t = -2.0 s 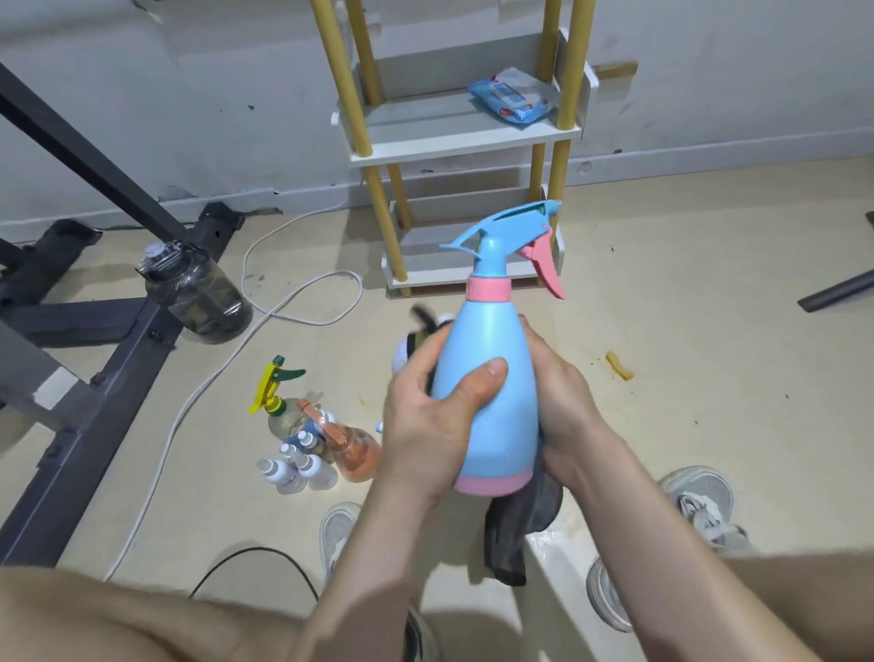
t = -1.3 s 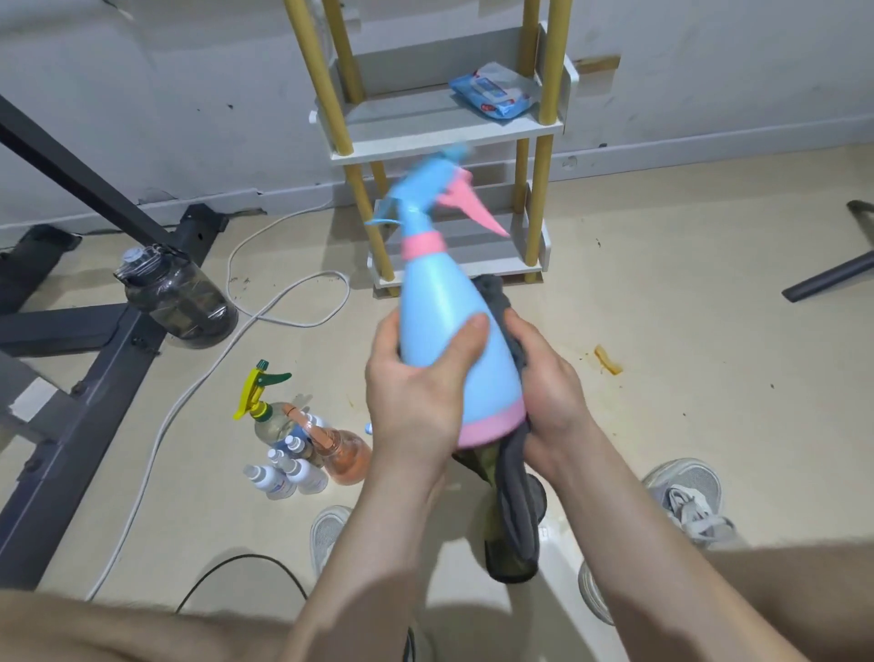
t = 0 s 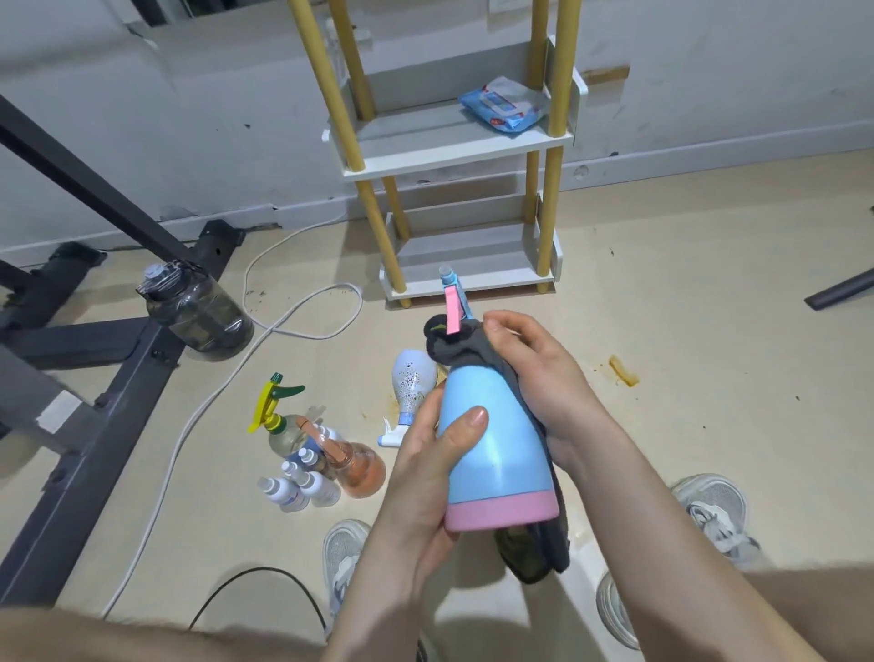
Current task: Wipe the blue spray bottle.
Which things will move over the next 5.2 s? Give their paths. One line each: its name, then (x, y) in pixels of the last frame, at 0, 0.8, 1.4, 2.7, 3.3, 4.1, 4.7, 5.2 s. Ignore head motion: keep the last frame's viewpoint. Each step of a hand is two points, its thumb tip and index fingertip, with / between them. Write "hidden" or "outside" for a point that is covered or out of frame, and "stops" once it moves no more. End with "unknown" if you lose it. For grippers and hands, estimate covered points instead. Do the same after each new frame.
blue spray bottle with pink trim: (489, 423) (491, 413) (452, 354) (475, 366) (453, 375) (405, 325) (341, 356) (276, 333)
green and gray cleaning cloth: (535, 444) (542, 484) (514, 376) (526, 340) (527, 390) (510, 462) (463, 404) (354, 460)
left hand: (491, 419)/(492, 381) (476, 368)/(483, 362) (464, 339)/(466, 329) (478, 327)/(467, 322) (404, 327)/(438, 343) (376, 299)/(370, 291) (350, 414)/(324, 368) (295, 371)/(288, 349)
right hand: (481, 326)/(471, 322) (507, 336)/(478, 343) (472, 358)/(460, 365) (508, 320)/(501, 303) (563, 275)/(520, 285) (506, 341)/(508, 377) (503, 298)/(474, 318) (331, 357)/(313, 377)

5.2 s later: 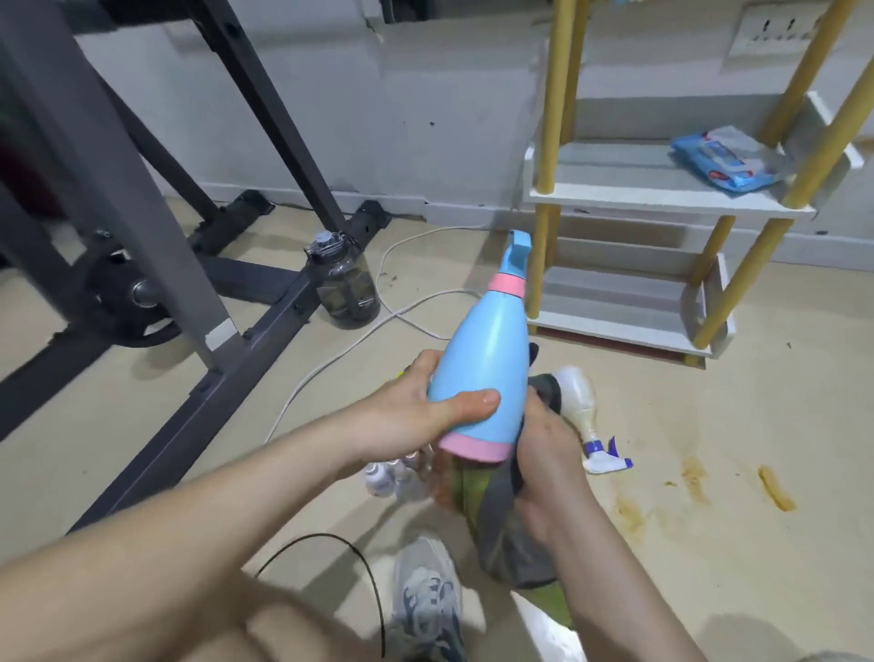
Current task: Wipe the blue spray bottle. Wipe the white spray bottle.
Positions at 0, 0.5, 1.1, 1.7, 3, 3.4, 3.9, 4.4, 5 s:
blue spray bottle with pink trim: (488, 355) (324, 351) (358, 437) (356, 420) stops
green and gray cleaning cloth: (503, 498) (481, 475) (505, 500) (511, 484) (577, 527) (572, 517) (587, 537) (620, 518) (687, 489)
bluish-white spray bottle with light blue collar: (520, 409) (520, 409) (520, 409) (520, 409) (520, 409) (529, 415) (575, 420) (663, 361) (705, 329)
left hand: (499, 401)/(468, 363) (348, 388)/(325, 342) (371, 459)/(352, 427) (296, 381)/(305, 358) (526, 473)/(533, 467) (515, 470)/(506, 455) (596, 498)/(583, 486) (659, 458)/(653, 424) (725, 320)/(709, 297)
right hand: (504, 385)/(480, 398) (468, 396)/(471, 431) (521, 462)/(510, 474) (537, 434)/(549, 475) (600, 505)/(601, 520) (604, 476)/(587, 480) (593, 459)/(601, 450) (679, 410)/(666, 421) (778, 305)/(724, 326)

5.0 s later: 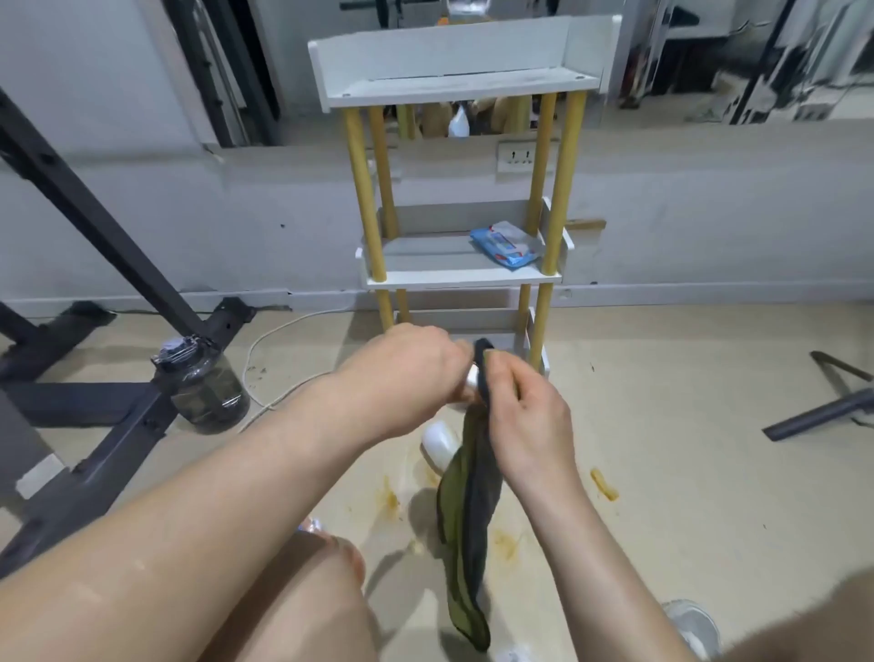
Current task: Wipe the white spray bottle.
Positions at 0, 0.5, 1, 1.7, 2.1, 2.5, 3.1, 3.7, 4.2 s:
green and gray cleaning cloth: (470, 498) (506, 472) (491, 546) (474, 428) (464, 436) (496, 492) (472, 491) (476, 557) (485, 553)
bluish-white spray bottle with light blue collar: (471, 377) (466, 472) (458, 460) (457, 461) (447, 435) (490, 425) (525, 460) (525, 388) (511, 397)
left hand: (472, 370)/(463, 355) (490, 388)/(440, 400) (450, 339)/(427, 375) (437, 333)/(426, 361) (445, 315)/(426, 352) (499, 364)/(469, 352) (450, 394)/(442, 424) (471, 401)/(488, 422) (508, 436)/(516, 452)
right hand: (493, 355)/(473, 374) (501, 377)/(489, 360) (458, 407)/(448, 418) (430, 415)/(439, 413) (426, 421)/(457, 406) (521, 365)/(498, 385) (534, 393)/(514, 384) (486, 406)/(478, 420) (492, 410)/(481, 424)

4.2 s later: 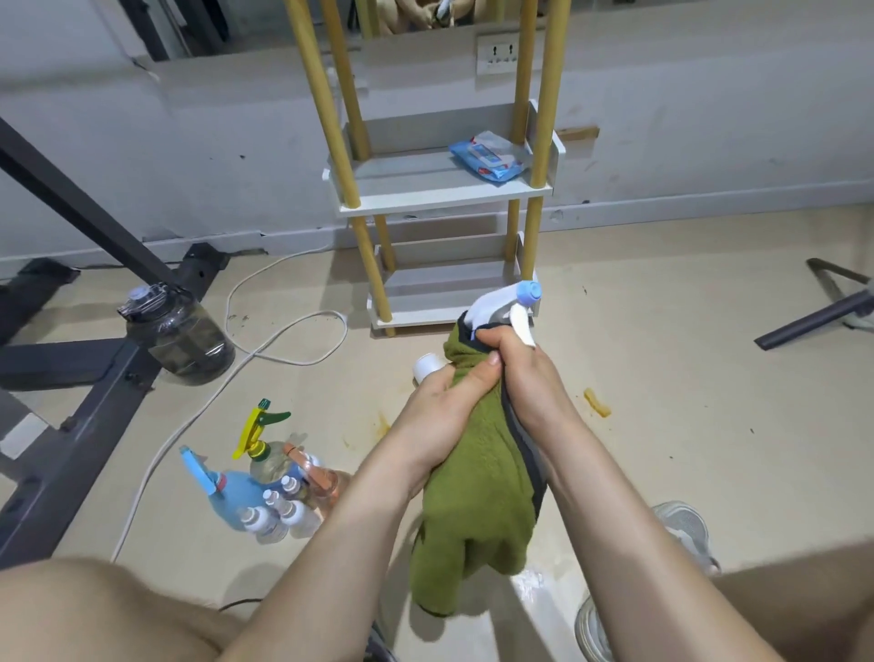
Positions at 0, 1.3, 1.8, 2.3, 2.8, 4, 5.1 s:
green and gray cleaning cloth: (478, 471) (479, 458) (441, 427) (495, 466) (480, 421) (521, 460) (512, 416)
bluish-white spray bottle with light blue collar: (500, 314) (519, 378) (528, 388) (516, 375) (532, 370) (535, 355) (506, 320)
left hand: (497, 352)/(507, 370) (469, 367)/(467, 379) (473, 348)/(485, 365) (468, 353)/(484, 367) (472, 365)/(476, 356) (507, 348)/(510, 331) (478, 324)/(491, 339)
right hand: (479, 327)/(468, 342) (498, 312)/(483, 335) (522, 284)/(512, 321) (508, 302)/(492, 339) (561, 293)/(547, 329) (528, 297)/(522, 338) (564, 326)/(510, 348)

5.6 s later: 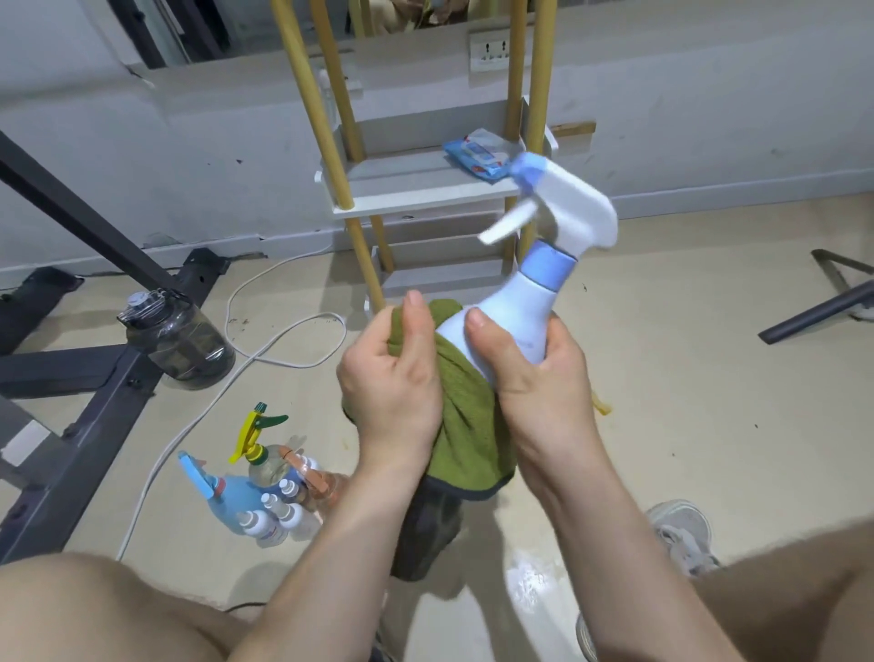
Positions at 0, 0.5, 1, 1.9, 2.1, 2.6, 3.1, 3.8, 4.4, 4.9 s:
green and gray cleaning cloth: (462, 430) (464, 451) (483, 451) (446, 500) (429, 512) (511, 527) (490, 319) (498, 491) (524, 388) (470, 493)
bluish-white spray bottle with light blue collar: (508, 314) (505, 353) (529, 349) (465, 373) (464, 387) (499, 383) (490, 379) (479, 378) (495, 381) (477, 371)
left hand: (413, 289)/(420, 354) (401, 325)/(425, 352) (452, 342)/(469, 324) (431, 345)/(461, 359) (481, 354)/(480, 345) (537, 477)/(491, 342) (529, 479)/(482, 322) (507, 485)/(464, 337) (511, 472)/(483, 333) (504, 445)/(484, 326)
right hand: (460, 320)/(477, 315) (535, 306)/(486, 322) (496, 331)/(503, 339) (453, 339)/(447, 338) (458, 326)/(438, 354) (483, 332)/(479, 355) (497, 316)/(478, 282) (501, 317)/(498, 328) (516, 318)/(494, 343) (514, 331)/(484, 326)

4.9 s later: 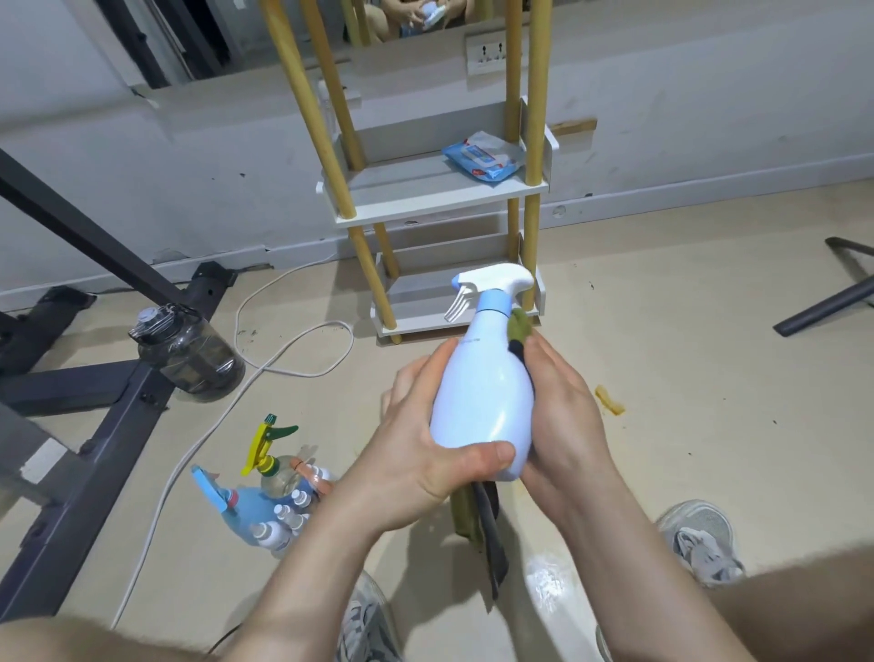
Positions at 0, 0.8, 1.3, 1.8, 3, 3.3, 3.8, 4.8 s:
green and gray cleaning cloth: (481, 505) (473, 339) (518, 285) (533, 425) (518, 350) (476, 450) (465, 490) (438, 454)
bluish-white spray bottle with light blue collar: (483, 382) (445, 373) (466, 371) (458, 382) (466, 391) (443, 394) (419, 382) (388, 352)
left hand: (513, 457)/(489, 335) (457, 374)/(454, 323) (500, 426)/(475, 318) (449, 460)/(451, 341) (494, 443)/(462, 344) (475, 429)/(454, 330) (415, 398)/(427, 349) (386, 342)/(414, 353)
right hand: (520, 338)/(489, 334) (466, 346)/(462, 300) (502, 282)/(526, 226) (534, 245)/(538, 292) (497, 340)/(512, 312) (477, 361)/(449, 352) (454, 371)/(430, 350) (409, 410)/(424, 354)

